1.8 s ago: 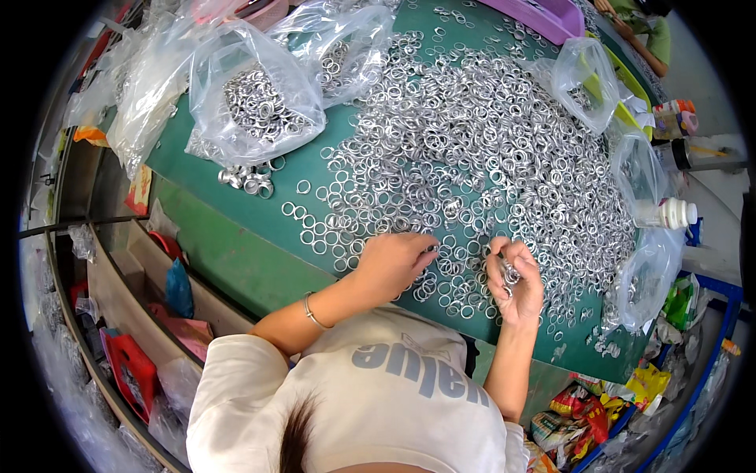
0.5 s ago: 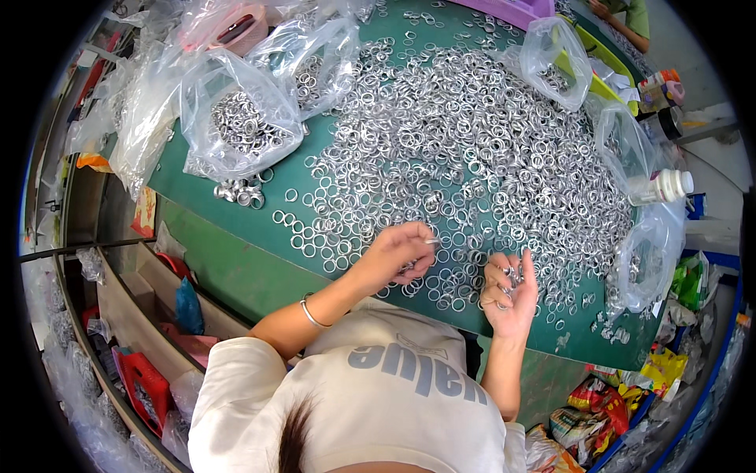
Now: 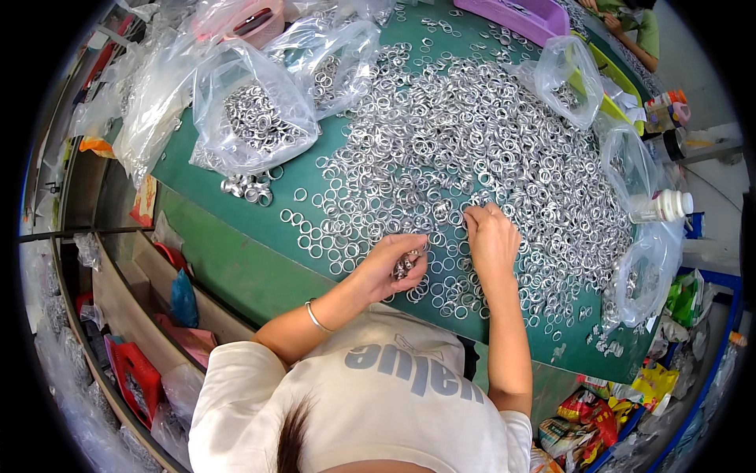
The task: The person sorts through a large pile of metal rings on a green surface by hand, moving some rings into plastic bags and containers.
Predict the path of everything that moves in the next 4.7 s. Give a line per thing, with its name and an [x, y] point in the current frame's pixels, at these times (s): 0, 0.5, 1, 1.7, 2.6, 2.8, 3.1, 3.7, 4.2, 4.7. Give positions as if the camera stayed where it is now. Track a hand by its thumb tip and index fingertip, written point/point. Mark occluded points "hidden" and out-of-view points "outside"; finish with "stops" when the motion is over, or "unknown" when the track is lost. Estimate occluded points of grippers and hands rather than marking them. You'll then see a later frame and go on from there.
handful of silver metal rings: [405, 264] [396, 261] [408, 269] [436, 257] [411, 240] [421, 241] [431, 237] [461, 242] [568, 177] hidden
small bunch of silver metal rings: [496, 260] [477, 229] [458, 199] hidden hidden hidden hidden hidden hidden hidden
left hand: [421, 232]/[411, 258] [410, 233]/[407, 249] [422, 240]/[439, 249] [428, 231]/[447, 231] [408, 210]/[423, 213] [422, 208]/[432, 219] [439, 208]/[442, 220] [476, 215]/[473, 227] [575, 155]/[581, 166] [602, 171]/[603, 165]
right hand: [468, 217]/[472, 215] [483, 219]/[480, 229] [441, 197]/[447, 189] [430, 250]/[432, 232] [442, 241]/[439, 234] [466, 253]/[460, 247] [500, 276]/[499, 269] [524, 284]/[525, 276] [528, 286]/[531, 278] [548, 304]/[546, 297]

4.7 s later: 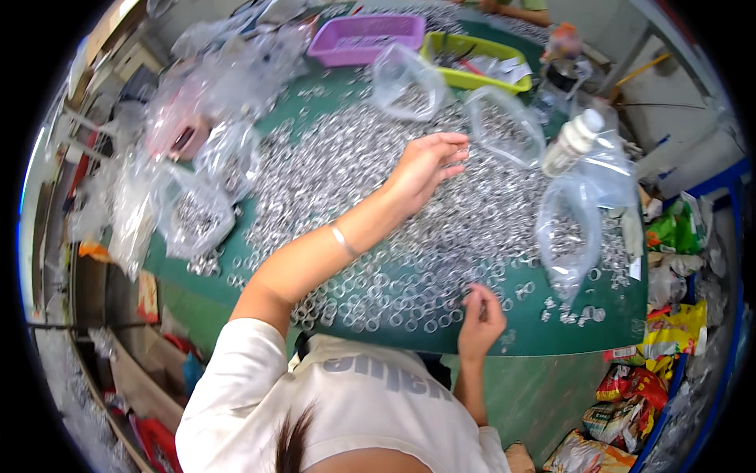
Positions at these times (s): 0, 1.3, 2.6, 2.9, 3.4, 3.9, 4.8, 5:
interlocked silver metal rings: hidden [349, 249] [361, 286] [350, 292] [362, 290] [365, 283] stops
left hand: [456, 146]/[465, 138] [341, 306]/[326, 274] [350, 290]/[351, 279] [336, 291]/[343, 286] [352, 296]/[356, 276] [357, 288]/[363, 278] [353, 296]/[356, 290] [355, 296]/[354, 288]
right hand: [471, 296]/[468, 290] [356, 244]/[357, 238] [369, 280]/[373, 280] [349, 303]/[344, 285] [366, 297]/[361, 285] [368, 279]/[371, 282] [371, 284]/[370, 280] [368, 290]/[367, 281]

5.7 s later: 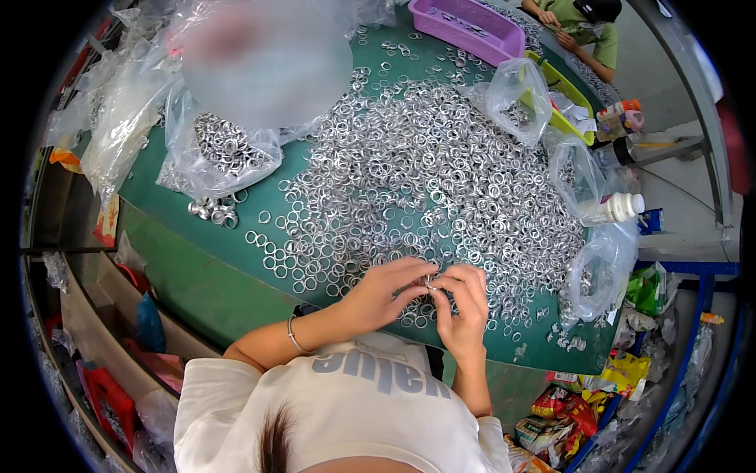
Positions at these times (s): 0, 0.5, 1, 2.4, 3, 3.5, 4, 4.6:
interlocked silver metal rings: [429, 285] [420, 308] [413, 325] [413, 325] [408, 330] [406, 333] [417, 324] [412, 329]
left hand: [422, 292]/[436, 270] [412, 314]/[424, 299] [404, 321]/[416, 313] [400, 330]/[414, 319] [397, 337]/[408, 322] [395, 334]/[410, 322] [404, 337]/[413, 317] [404, 323]/[415, 317]
right hand: [435, 288]/[437, 283] [426, 313]/[429, 308] [421, 326]/[421, 319] [419, 326]/[421, 323] [415, 328]/[416, 331] [406, 339]/[410, 348] [425, 320]/[422, 325] [418, 325]/[420, 338]

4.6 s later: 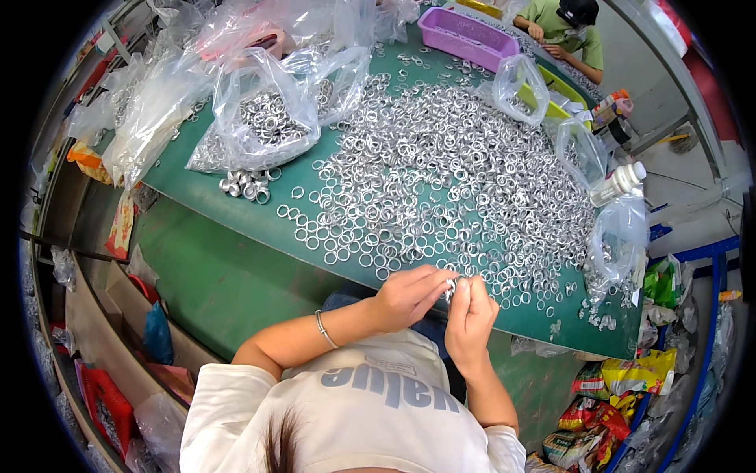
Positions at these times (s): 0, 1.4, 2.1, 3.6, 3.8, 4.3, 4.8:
interlocked silver metal rings: [451, 287] [516, 213] [573, 114] [554, 91] [558, 92] [557, 83] hidden
left hand: [442, 283]/[453, 273] [505, 208]/[514, 196] [481, 200]/[486, 192] [478, 226]/[482, 218] [478, 228]/[483, 218] [479, 227]/[484, 216] [483, 224]/[486, 216]
right hand: [457, 281]/[460, 299] [526, 215]/[518, 235] [575, 105]/[572, 117] [560, 86]/[555, 85] [561, 85]/[556, 85] [557, 80]/[553, 80] [593, 51]/[595, 51]

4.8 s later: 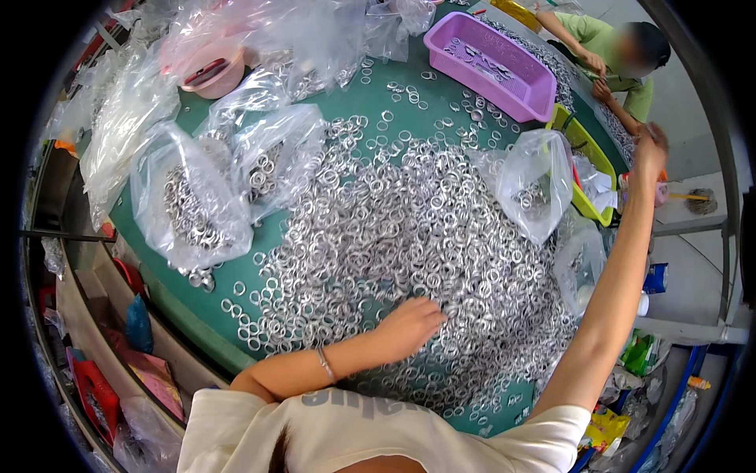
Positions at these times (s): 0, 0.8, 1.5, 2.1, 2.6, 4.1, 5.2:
left hand: [437, 330]/[443, 321] [340, 362]/[352, 352] [359, 347]/[368, 339] [354, 356]/[368, 343] [359, 384]/[373, 377] [438, 359]/[452, 349] [437, 351]/[447, 349]
right hand: [643, 124]/[645, 122] [442, 367]/[449, 357] [401, 364]/[413, 357] [447, 370]/[446, 361] [416, 397]/[417, 391] [464, 358]/[469, 358] [455, 372]/[465, 368]

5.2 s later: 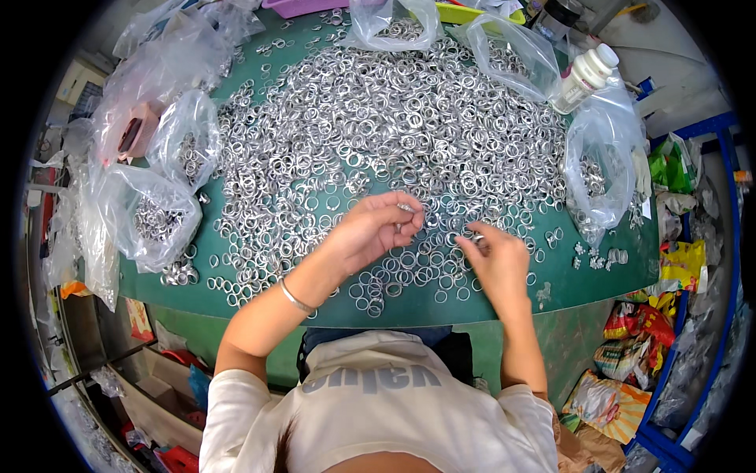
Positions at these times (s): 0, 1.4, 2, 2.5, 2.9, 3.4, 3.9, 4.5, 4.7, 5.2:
few silver metal rings: hidden hidden hidden hidden hidden [465, 220] [439, 200] [382, 79] [380, 58] [375, 22]
left hand: [409, 212]/[419, 205] [411, 253]/[409, 238] [403, 245]/[407, 234] [373, 233]/[375, 227] [406, 203]/[412, 184] [366, 222]/[367, 210] [340, 257]/[353, 231] [320, 204]/[334, 181] [309, 133]/[321, 127] [310, 19]/[322, 19]
right hand: [462, 240]/[471, 231] [513, 246]/[504, 252] [445, 248]/[451, 245] [448, 247]/[448, 234] [424, 220]/[432, 195] [438, 221]/[443, 222] [411, 195]/[413, 201] [359, 53]/[352, 55] [343, 27]/[345, 24] [375, 1]/[369, 8]

